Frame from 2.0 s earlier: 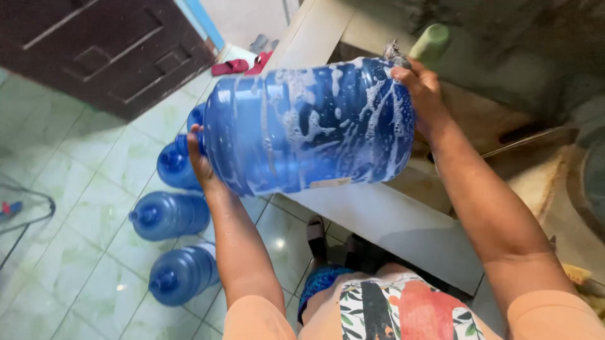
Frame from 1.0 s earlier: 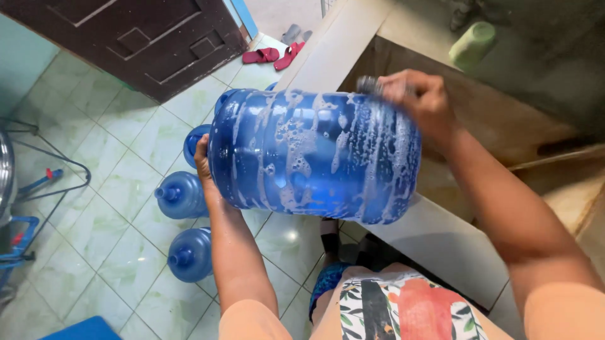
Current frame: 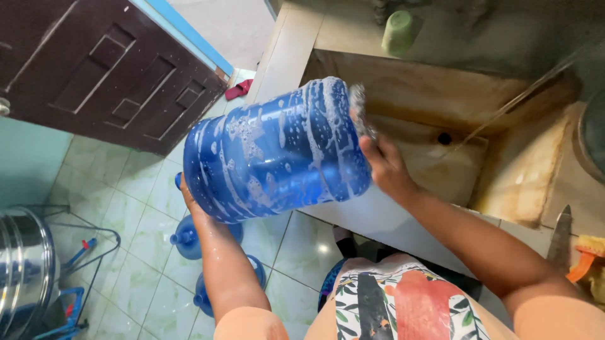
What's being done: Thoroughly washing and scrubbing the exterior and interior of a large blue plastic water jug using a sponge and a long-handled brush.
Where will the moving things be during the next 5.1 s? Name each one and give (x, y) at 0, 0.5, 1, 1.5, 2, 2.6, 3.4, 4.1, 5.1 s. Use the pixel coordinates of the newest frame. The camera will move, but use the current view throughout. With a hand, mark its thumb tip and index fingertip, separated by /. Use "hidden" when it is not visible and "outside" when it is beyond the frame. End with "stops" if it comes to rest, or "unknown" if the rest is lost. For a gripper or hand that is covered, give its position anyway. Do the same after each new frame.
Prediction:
large blue plastic water jug: (276, 153) (288, 146) (339, 139) (352, 125) (385, 134) (377, 127) (369, 127) (364, 130) (393, 133)
grey metallic scouring sponge: (359, 109) (323, 136) (269, 110) (378, 107) (398, 121) (378, 74) (391, 117) (398, 115) (369, 94)
left hand: (185, 156)/(201, 147) (191, 158)/(197, 160) (259, 121)/(246, 122) (374, 102)/(357, 90) (392, 105)/(381, 99) (362, 92)/(366, 93) (357, 100)/(348, 106) (364, 113)/(352, 109) (416, 144)/(417, 123)
right hand: (366, 139)/(357, 137) (333, 154)/(330, 139) (288, 113)/(289, 97) (373, 121)/(370, 97) (390, 116)/(385, 110) (383, 78)/(377, 89) (377, 150)/(374, 147) (414, 143)/(407, 134) (391, 111)/(377, 113)

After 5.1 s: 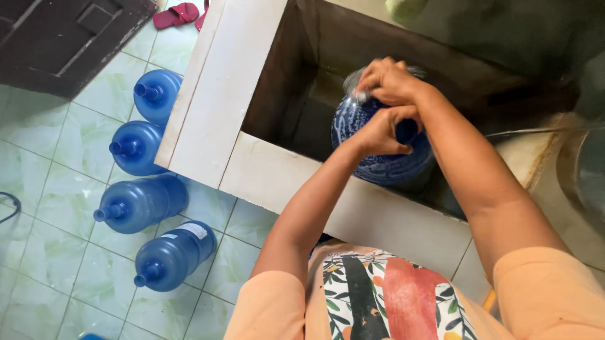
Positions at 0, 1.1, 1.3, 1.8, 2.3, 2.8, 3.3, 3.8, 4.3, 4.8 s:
large blue plastic water jug: (383, 132) (377, 122) (394, 123) (403, 122) (446, 137) (465, 136) (470, 103) (469, 98) (456, 115) (505, 128)
grey metallic scouring sponge: (364, 83) (427, 110) (425, 100) (423, 89) (556, 141) outside stops
left hand: (407, 148)/(412, 126) (404, 119)/(380, 108) (427, 120)/(410, 102) (429, 98)/(424, 97) (509, 112)/(498, 116) (499, 116)/(492, 119) (480, 77)/(482, 74) (499, 86)/(501, 78) (489, 90)/(494, 95) (549, 72)/(549, 93)
right hand: (375, 92)/(359, 93) (422, 135)/(421, 120) (419, 106)/(413, 88) (435, 82)/(418, 77) (602, 140)/(597, 128) outside (500, 78)/(486, 75) (510, 87)/(513, 84) (550, 96)/(542, 103) outside

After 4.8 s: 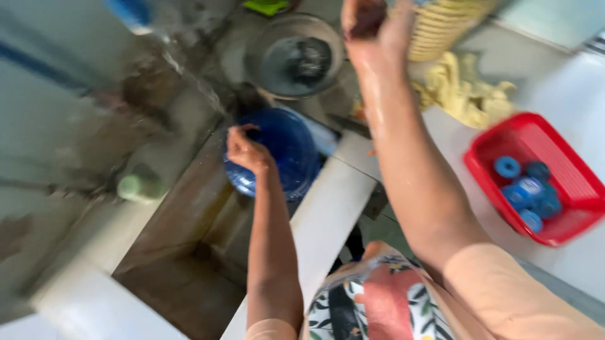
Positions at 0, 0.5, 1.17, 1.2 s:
large blue plastic water jug: (272, 154) (266, 164) (257, 184) (257, 186)
long-handled bottle brush: (371, 17) (347, 75) (347, 91) (347, 92)
left hand: (235, 127)/(251, 125) (220, 135)/(237, 134) (269, 141)/(259, 143) (275, 146)/(261, 145)
right hand: outside/(377, 1) (335, 105)/(327, 125) (407, 138)/(394, 113) (411, 137)/(398, 112)

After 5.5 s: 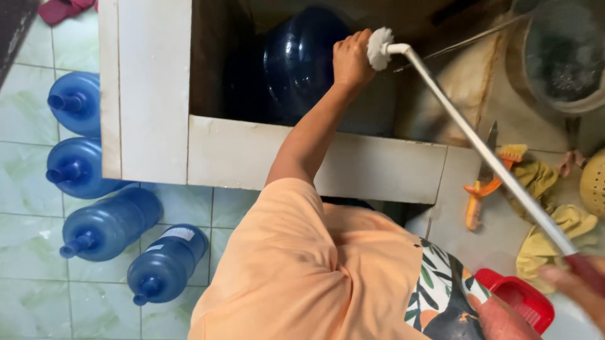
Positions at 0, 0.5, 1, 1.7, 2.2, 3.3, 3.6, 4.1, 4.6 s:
large blue plastic water jug: (298, 68) (295, 68) (273, 72) (281, 69) (273, 50) (230, 47) (225, 44) (216, 39) (211, 23)
long-handled bottle brush: hidden (437, 158) (416, 136) (342, 91) (407, 85) (304, 91) (292, 93) (296, 91) (284, 84)
left hand: (375, 61)/(370, 43) (368, 50)/(359, 31) (342, 64)/(338, 45) (350, 102)/(359, 84) (387, 94)/(398, 72) (373, 160)/(387, 139) (358, 160)/(383, 144) (357, 164)/(370, 155) (345, 144)/(353, 134)

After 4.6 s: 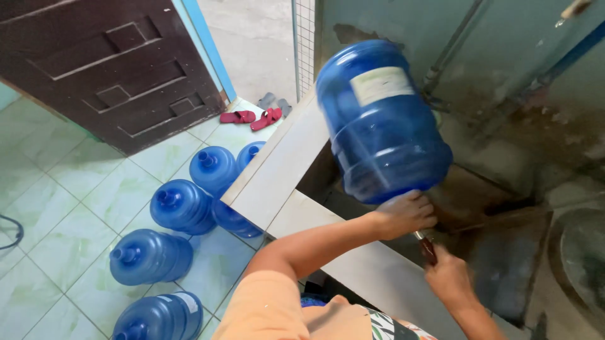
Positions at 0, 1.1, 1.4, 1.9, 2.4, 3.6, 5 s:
large blue plastic water jug: (381, 123) (360, 124) (366, 124) (359, 122) (368, 121) (362, 130) (358, 124)
long-handled bottle brush: (386, 179) (382, 177) (396, 174) (390, 169) (394, 171) (383, 182) (374, 175)
left hand: (422, 224)/(431, 218) (412, 235)/(421, 227) (423, 227)/(444, 215) (423, 223)/(442, 212) (423, 230)/(435, 222) (417, 239)/(427, 230) (408, 223)/(422, 216)
right hand: (419, 257)/(421, 249) (402, 249)/(406, 251) (442, 242)/(452, 245) (458, 250)/(466, 253) (427, 263)/(434, 274) (419, 254)/(428, 252) (403, 250)/(410, 246)

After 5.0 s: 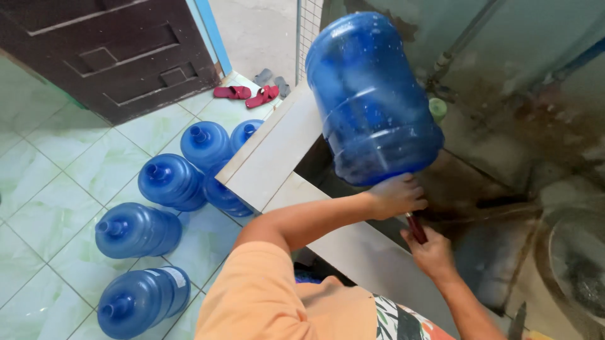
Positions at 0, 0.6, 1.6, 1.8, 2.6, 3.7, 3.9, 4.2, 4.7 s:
large blue plastic water jug: (372, 100) (389, 95) (364, 95) (367, 97) (369, 98) (359, 99) (361, 98) (363, 97) (353, 88)
long-handled bottle brush: (380, 156) (381, 151) (389, 152) (381, 155) (387, 155) (379, 156) (403, 209) (380, 162) (372, 146)
left hand: (411, 206)/(425, 200) (410, 206)/(418, 203) (407, 208)/(426, 199) (406, 209)/(423, 202) (402, 211)/(418, 205) (401, 203)/(413, 195) (404, 202)/(413, 196) (402, 203)/(413, 198) (404, 185)/(411, 176)
right hand: (402, 232)/(409, 228) (396, 230)/(403, 227) (408, 240)/(412, 245) (417, 234)/(426, 240) (415, 243)/(418, 248) (403, 244)/(412, 253) (416, 276)/(422, 280) (402, 259)/(409, 271) (395, 232)/(403, 241)

